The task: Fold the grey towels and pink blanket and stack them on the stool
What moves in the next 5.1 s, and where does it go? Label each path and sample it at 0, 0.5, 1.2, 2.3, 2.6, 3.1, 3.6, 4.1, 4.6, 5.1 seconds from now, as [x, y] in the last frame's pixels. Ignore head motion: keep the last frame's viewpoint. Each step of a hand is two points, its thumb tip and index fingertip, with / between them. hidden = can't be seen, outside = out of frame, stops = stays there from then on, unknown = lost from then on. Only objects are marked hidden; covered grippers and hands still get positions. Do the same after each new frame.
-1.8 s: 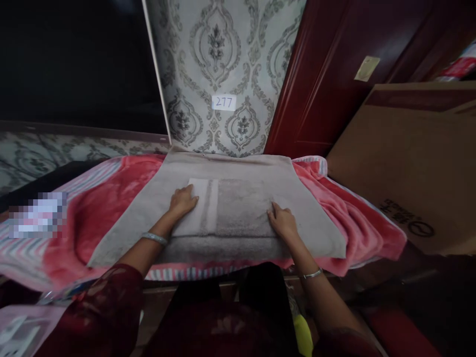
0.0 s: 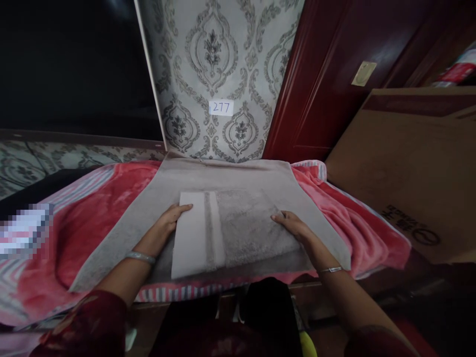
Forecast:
small folded grey towel with striped border: [231, 229] [229, 196] [227, 217] [229, 223] [231, 220] [230, 221] [190, 235] [191, 236] [197, 226] [218, 221]
left hand: [196, 207]/[195, 203] [188, 213]/[185, 203] [198, 230]/[194, 217] [180, 228]/[182, 222] [187, 218]/[192, 210] [197, 241]/[189, 224] [153, 231]/[151, 215] [151, 237]/[145, 221] [151, 220]/[146, 205] [179, 205]/[175, 196]
right hand: [269, 217]/[267, 219] [273, 154]/[271, 144] [251, 239]/[255, 252] [260, 247]/[254, 239] [263, 237]/[258, 233] [260, 238]/[258, 231] [261, 242]/[257, 234] [235, 194]/[238, 199] [237, 189]/[240, 193] [262, 210]/[262, 208]

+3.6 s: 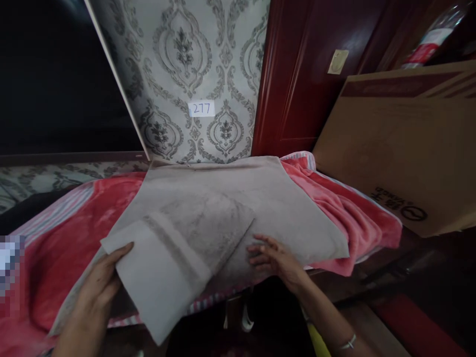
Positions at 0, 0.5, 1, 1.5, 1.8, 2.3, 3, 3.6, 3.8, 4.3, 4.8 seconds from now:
small folded grey towel with striped border: [182, 250] [183, 252] [188, 241] [212, 230] stops
left hand: [140, 251]/[138, 234] [139, 259]/[132, 242] [136, 241]/[130, 225] [168, 218]/[163, 208] [185, 211]/[182, 197] [195, 220]/[193, 207] [199, 236]/[198, 219] [200, 243]/[200, 225] [200, 243]/[199, 227] [195, 209]/[193, 200] [196, 210]/[194, 201]
right hand: [257, 246]/[253, 237] [227, 197]/[231, 202] [228, 193]/[232, 196] [256, 210]/[257, 207] [220, 207]/[220, 193] [224, 211]/[229, 198] [211, 240]/[213, 220] [260, 245]/[263, 226] [265, 233]/[264, 219] [200, 206]/[200, 196] [235, 195]/[240, 189]

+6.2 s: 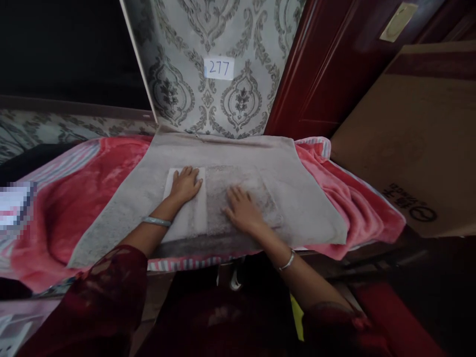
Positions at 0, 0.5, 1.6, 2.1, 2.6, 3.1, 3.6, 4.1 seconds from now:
left hand: [199, 181]/[197, 172] [202, 210]/[201, 196] [200, 238]/[203, 218] [205, 209]/[203, 193] [205, 212]/[203, 197] [197, 188]/[198, 179] [201, 184]/[199, 174] [196, 181]/[197, 173]
right hand: [224, 205]/[229, 189] [241, 210]/[245, 196] [247, 243]/[245, 220] [218, 209]/[216, 193] [249, 205]/[253, 191] [230, 183]/[228, 170] [224, 177]/[227, 170] [249, 180]/[254, 172]

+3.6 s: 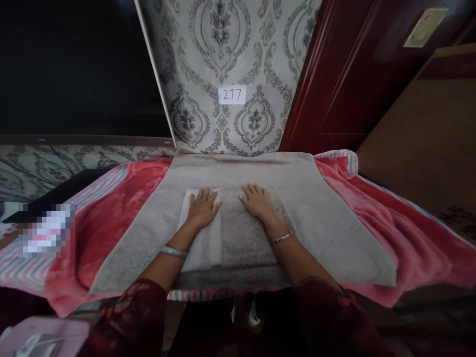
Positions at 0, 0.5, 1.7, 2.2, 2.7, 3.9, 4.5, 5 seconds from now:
small folded grey towel with striped border: [234, 226] [234, 226] [235, 224] [233, 238] [231, 239] [239, 252] [271, 217] outside
left hand: [217, 203]/[215, 193] [212, 201]/[213, 192] [179, 245]/[177, 229] [186, 256]/[187, 240] [187, 215]/[187, 211] [222, 205]/[227, 206] unknown
right hand: [240, 196]/[242, 188] [266, 199]/[272, 190] [280, 271]/[273, 269] [270, 248]/[266, 244] [266, 245]/[267, 239] [298, 266]/[298, 249] [316, 267]/[315, 242] unknown

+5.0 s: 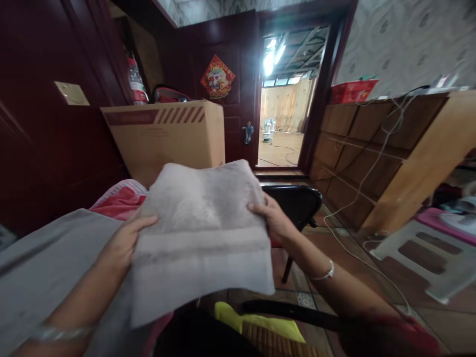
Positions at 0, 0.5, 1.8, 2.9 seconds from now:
small folded grey towel with striped border: [204, 226] [272, 197] [273, 195] [271, 203]
left hand: [162, 220]/[159, 200] [239, 181]/[239, 168] [251, 198]/[250, 183] [108, 306]/[112, 278]
right hand: [247, 208]/[246, 195] [298, 176]/[297, 170] [292, 198]/[287, 176] [268, 200]/[262, 177]

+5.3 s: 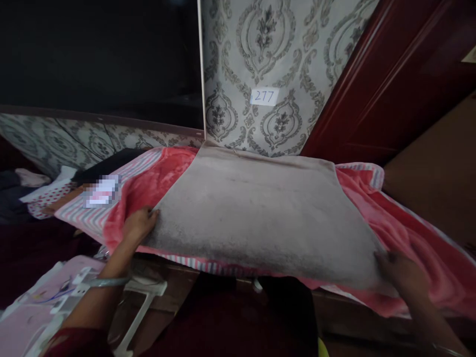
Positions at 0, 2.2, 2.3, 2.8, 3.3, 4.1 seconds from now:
large grey towel: [257, 209] [260, 192] stops
left hand: [157, 210]/[153, 213] [204, 144]/[198, 145] [204, 145]/[198, 146] [241, 155]/[242, 150] [241, 161]/[243, 158] [221, 151]/[217, 151]
right hand: [375, 248]/[371, 256] [325, 163]/[326, 160] [324, 163]/[326, 161] [285, 161]/[282, 153] [293, 169]/[290, 164] [311, 165]/[317, 164]

